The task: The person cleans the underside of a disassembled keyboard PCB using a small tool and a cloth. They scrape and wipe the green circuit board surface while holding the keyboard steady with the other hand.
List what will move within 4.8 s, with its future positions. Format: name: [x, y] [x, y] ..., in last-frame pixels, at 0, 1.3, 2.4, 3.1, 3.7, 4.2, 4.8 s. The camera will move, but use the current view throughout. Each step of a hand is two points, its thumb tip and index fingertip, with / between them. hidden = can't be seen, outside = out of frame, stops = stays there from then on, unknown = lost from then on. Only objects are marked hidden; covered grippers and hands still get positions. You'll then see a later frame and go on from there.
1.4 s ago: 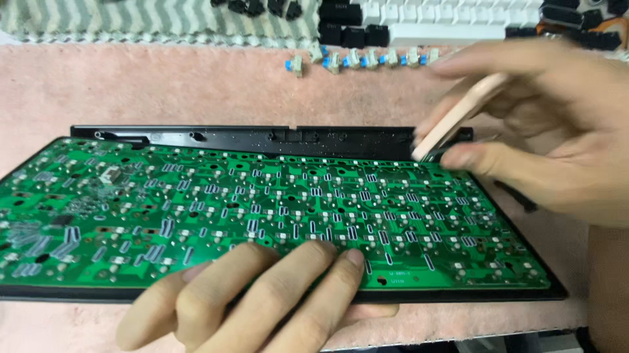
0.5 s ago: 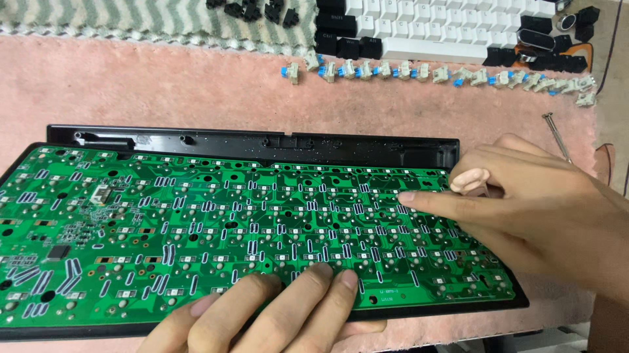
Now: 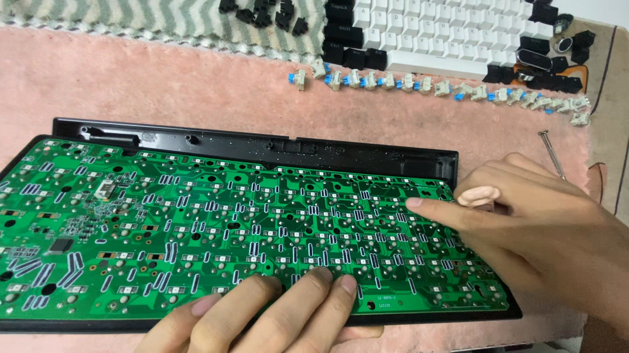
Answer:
green keyboard PCB in black frame: [248, 233] [246, 227] [244, 249] [236, 260] [252, 261] [267, 265] [286, 283]
pink nail clipper: [478, 197] [465, 169] [482, 152] [514, 159] [478, 186] [450, 177] [433, 195]
left hand: [311, 298]/[350, 275] [308, 298]/[352, 275] [327, 333]/[350, 295] [320, 338]/[341, 301] [322, 329]/[345, 311] [336, 348]/[357, 312] [366, 342]/[371, 312]
right hand: [454, 202]/[408, 206] [457, 186]/[410, 188] [440, 164]/[425, 177] [472, 186]/[455, 161] [465, 230]/[474, 143] [419, 189]/[432, 154] [389, 209]/[407, 180]

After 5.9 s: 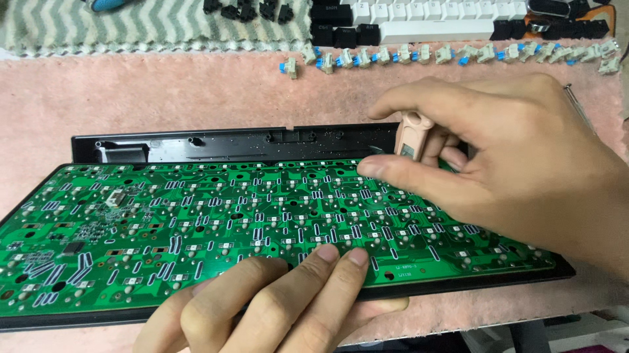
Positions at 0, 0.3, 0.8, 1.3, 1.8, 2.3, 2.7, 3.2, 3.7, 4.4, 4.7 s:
left hand: [388, 286]/[357, 245] [379, 283]/[357, 245] [389, 277]/[356, 248] [365, 276]/[353, 243] [370, 268]/[352, 243] [354, 267]/[351, 248] [368, 270]/[352, 248] [370, 268]/[349, 246] [368, 269]/[348, 245] [360, 268]/[347, 244] [366, 270]/[349, 242]
right hand: [367, 165]/[374, 121] [375, 143]/[381, 105] [352, 147]/[372, 109] [356, 143]/[371, 104] [368, 129]/[364, 109] [368, 135]/[369, 95] [364, 142]/[360, 93] [364, 136]/[354, 100] [354, 136]/[355, 107] [365, 126]/[363, 104] [375, 119]/[366, 105]

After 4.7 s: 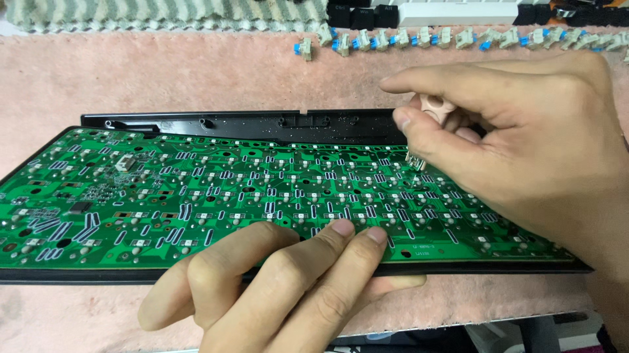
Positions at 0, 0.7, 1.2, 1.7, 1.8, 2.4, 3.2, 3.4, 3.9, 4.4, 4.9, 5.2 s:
green keyboard PCB in black frame: [278, 202] [283, 207] [288, 207] [286, 208] [285, 211] [286, 209] [268, 212] [264, 213] [270, 202] [281, 203] [268, 204] [269, 202]
pink nail clipper: [429, 118] [425, 144] [433, 137] [438, 126] [438, 121] [440, 122] [466, 132] [483, 134] [542, 79] [467, 133] [440, 141] [438, 143]
left hand: [388, 252]/[371, 222] [403, 253]/[376, 230] [413, 259]/[375, 231] [407, 257]/[372, 230] [404, 258]/[370, 232] [400, 256]/[375, 230] [410, 265]/[373, 226] [388, 260]/[371, 227] [355, 238]/[374, 221] [339, 252]/[364, 242] [325, 269]/[359, 247] [352, 284]/[359, 242]
right hand: [398, 101]/[389, 85] [414, 100]/[392, 97] [418, 100]/[405, 100] [403, 152]/[399, 86] [405, 150]/[395, 85] [394, 143]/[395, 97] [457, 145]/[432, 109] [487, 136]/[460, 97] [586, 77]/[515, 38] [475, 172]/[460, 127] [460, 160]/[424, 139] [466, 153]/[423, 139]

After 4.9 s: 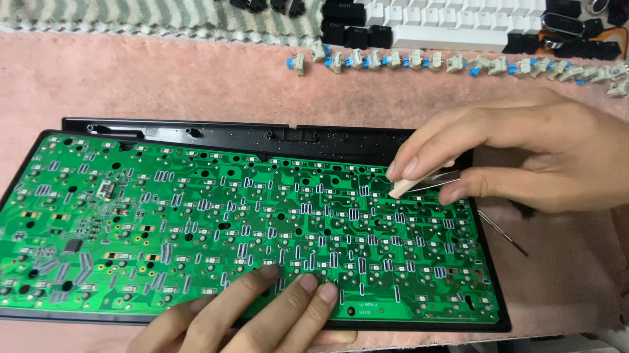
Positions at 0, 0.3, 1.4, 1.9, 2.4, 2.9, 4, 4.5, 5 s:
green keyboard PCB in black frame: [248, 230] [248, 231] [262, 237] [264, 235] [261, 231] [264, 228] [266, 232] [267, 232] [261, 229]
pink nail clipper: [421, 179] [427, 183] [442, 185] [439, 182] [439, 183] [443, 184] [441, 185] [441, 183] [450, 169]
left hand: [302, 300]/[337, 280] [327, 319]/[337, 275] [360, 321]/[337, 252] [343, 320]/[320, 253] [347, 314]/[326, 251] [347, 312]/[326, 251] [341, 308]/[323, 253] [359, 307]/[342, 253] [371, 313]/[352, 253]
right hand: [439, 198]/[405, 178] [445, 194]/[403, 178] [439, 177]/[399, 169] [450, 194]/[388, 158] [441, 182]/[405, 172] [437, 180]/[416, 173] [434, 180]/[412, 172] [426, 170]/[418, 173] [421, 185]/[415, 171]

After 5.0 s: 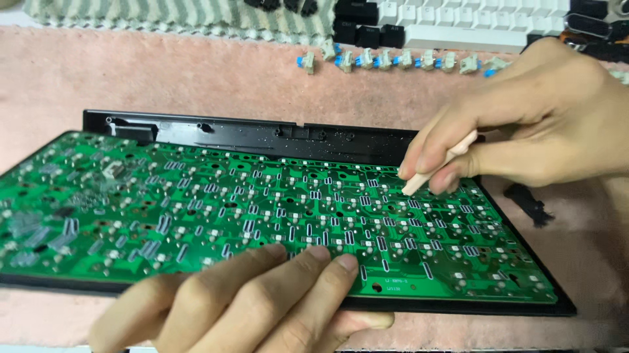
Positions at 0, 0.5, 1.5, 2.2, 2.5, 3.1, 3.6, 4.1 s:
green keyboard PCB in black frame: [265, 216] [234, 212] [238, 203] [216, 197] [224, 205] [244, 198] [254, 202] [230, 196]
pink nail clipper: [440, 162] [435, 136] [470, 101] [521, 59] [504, 56] [505, 74] stops
small metal screwdriver: hidden [547, 190] [547, 190] [547, 190] [547, 190] [508, 169] [607, 255] [502, 209]
left hand: [366, 300]/[350, 243] [371, 302]/[339, 256] [334, 294]/[326, 266] [345, 309]/[315, 220] [364, 314]/[356, 201] [351, 316]/[373, 158] [370, 316]/[395, 179] [317, 285]/[354, 163]
right hand: [424, 181]/[418, 167] [413, 146]/[402, 132] [460, 127]/[465, 83] [496, 90]/[521, 36] [482, 77]/[505, 28] [506, 191]/[516, 187] [624, 239]/[628, 225] [476, 218]/[494, 210]

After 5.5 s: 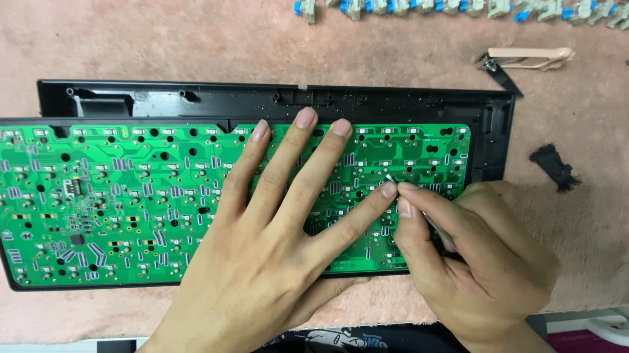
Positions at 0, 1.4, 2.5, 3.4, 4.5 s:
green keyboard PCB in black frame: [226, 203] [220, 200] [209, 206] [210, 203] [218, 205]
left hand: [370, 255]/[398, 183] [360, 282]/[397, 185] [339, 285]/[386, 192] [334, 282]/[377, 190] [351, 277]/[389, 185]

